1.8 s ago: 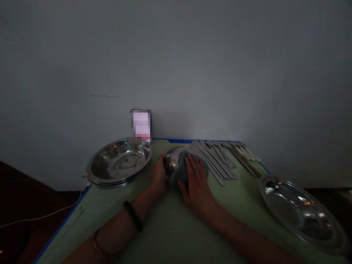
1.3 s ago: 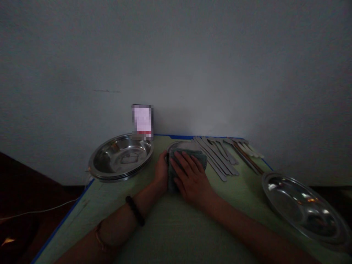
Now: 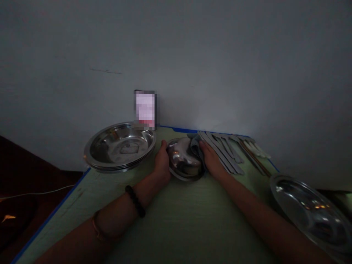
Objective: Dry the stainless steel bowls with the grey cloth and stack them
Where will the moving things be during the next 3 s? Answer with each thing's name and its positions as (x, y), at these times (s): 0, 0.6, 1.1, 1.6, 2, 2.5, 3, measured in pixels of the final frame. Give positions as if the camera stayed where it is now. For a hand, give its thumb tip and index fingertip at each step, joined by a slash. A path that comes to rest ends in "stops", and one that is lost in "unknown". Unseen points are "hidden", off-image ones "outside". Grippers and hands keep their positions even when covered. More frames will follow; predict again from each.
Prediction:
grey cloth: (183, 149) (189, 150) (196, 145) (197, 147) (197, 145) (188, 149) (197, 144)
small stainless steel bowl: (185, 158) (185, 161) (185, 157) (184, 157) (184, 156) (177, 153) (184, 157)
left hand: (167, 141)/(179, 145) (170, 142)/(177, 145) (169, 140)/(177, 143) (170, 141)/(179, 140) (171, 140)/(181, 139) (165, 142)/(176, 138) (168, 141)/(180, 139)

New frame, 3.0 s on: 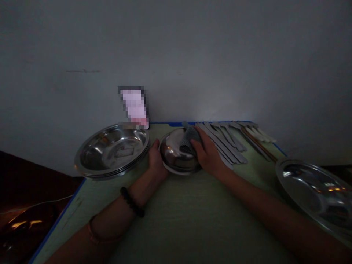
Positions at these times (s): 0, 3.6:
grey cloth: (191, 137) (162, 140)
left hand: (160, 138)/(174, 134) (159, 139)/(165, 138)
right hand: (192, 138)/(188, 126) (162, 143)/(163, 143)

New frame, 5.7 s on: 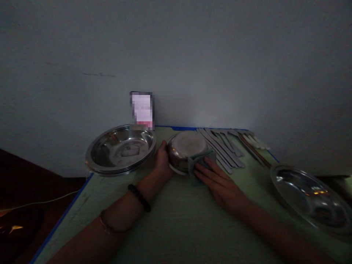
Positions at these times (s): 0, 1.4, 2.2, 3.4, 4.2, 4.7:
grey cloth: (200, 166) (201, 146) (224, 177) stops
small stainless steel bowl: (186, 152) hidden (281, 123) (293, 148) (298, 175) (326, 207)
stack of nested steel bowls: (311, 198) (311, 198) (311, 198) (315, 212) (272, 184) (317, 212)
right hand: (208, 183)/(193, 173) (204, 152)/(199, 138) (247, 137)/(218, 139) (310, 179)/(310, 180) (274, 161)/(267, 154) (304, 176)/(301, 172)

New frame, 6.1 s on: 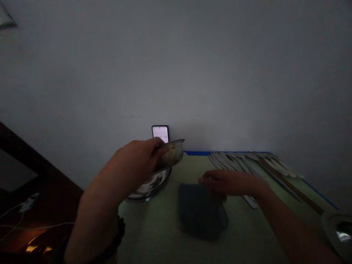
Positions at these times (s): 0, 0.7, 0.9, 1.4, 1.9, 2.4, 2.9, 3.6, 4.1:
grey cloth: (201, 211) (201, 211) (201, 211) (231, 188) (215, 164) (216, 155) (211, 163) (208, 162) (191, 168)
wide steel bowl with grey label mark: (162, 156) (186, 146) (182, 146) (185, 157) (204, 163) (208, 156) (202, 173) (208, 178) (213, 183)
left hand: (166, 153)/(163, 155) (171, 139)/(167, 124) (167, 145)/(168, 134) (177, 143)/(180, 138) (194, 143)/(196, 142) (197, 149)/(202, 149) (187, 171)/(193, 169) unknown
right hand: (198, 181)/(202, 190) (212, 153)/(211, 149) (214, 153)/(206, 159) (224, 172)/(223, 171) (215, 170)/(216, 170) (208, 170)/(206, 157) (206, 175)/(204, 175) (206, 166)/(205, 165) (190, 171)/(187, 178)

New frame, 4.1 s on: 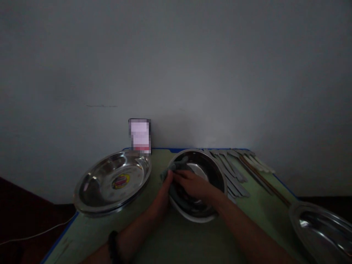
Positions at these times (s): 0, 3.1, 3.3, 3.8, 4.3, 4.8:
grey cloth: (173, 170) (198, 161) (205, 157) (203, 161) (212, 160) (216, 155)
wide steel bowl with grey label mark: (196, 185) (184, 171) (194, 181) (183, 169) (193, 167) (188, 165)
left hand: (173, 169)/(183, 169) (168, 169)/(169, 164) (180, 182)/(179, 169) (170, 175)/(165, 157) (178, 177)/(174, 166) (180, 177)/(176, 168)
right hand: (172, 172)/(169, 180) (197, 163)/(204, 147) (200, 158)/(206, 145) (198, 154)/(206, 151) (206, 155)/(210, 149) (208, 151)/(212, 148)

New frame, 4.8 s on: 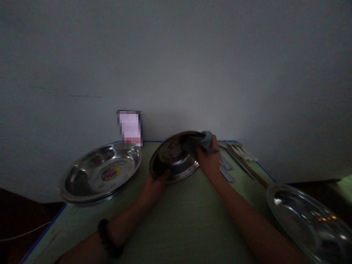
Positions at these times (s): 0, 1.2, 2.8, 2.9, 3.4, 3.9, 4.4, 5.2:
grey cloth: (201, 144) (186, 151) (202, 140) (202, 141) (200, 143) (192, 149) (191, 146) (189, 144)
wide steel bowl with grey label mark: (177, 156) (171, 151) (181, 158) (181, 158) (183, 158) (170, 151) stops
left hand: (170, 168)/(167, 160) (173, 167)/(167, 156) (179, 180)/(173, 163) (179, 178)/(173, 162) (176, 172)/(172, 159) (170, 167)/(163, 155) (180, 174)/(178, 174) (176, 173)/(177, 184)
right hand: (196, 143)/(200, 139) (182, 151)/(184, 148) (196, 141)/(203, 133) (195, 142)/(198, 137) (195, 144)/(198, 138) (187, 149)/(190, 144) (188, 150)/(193, 140) (187, 148)/(192, 141)

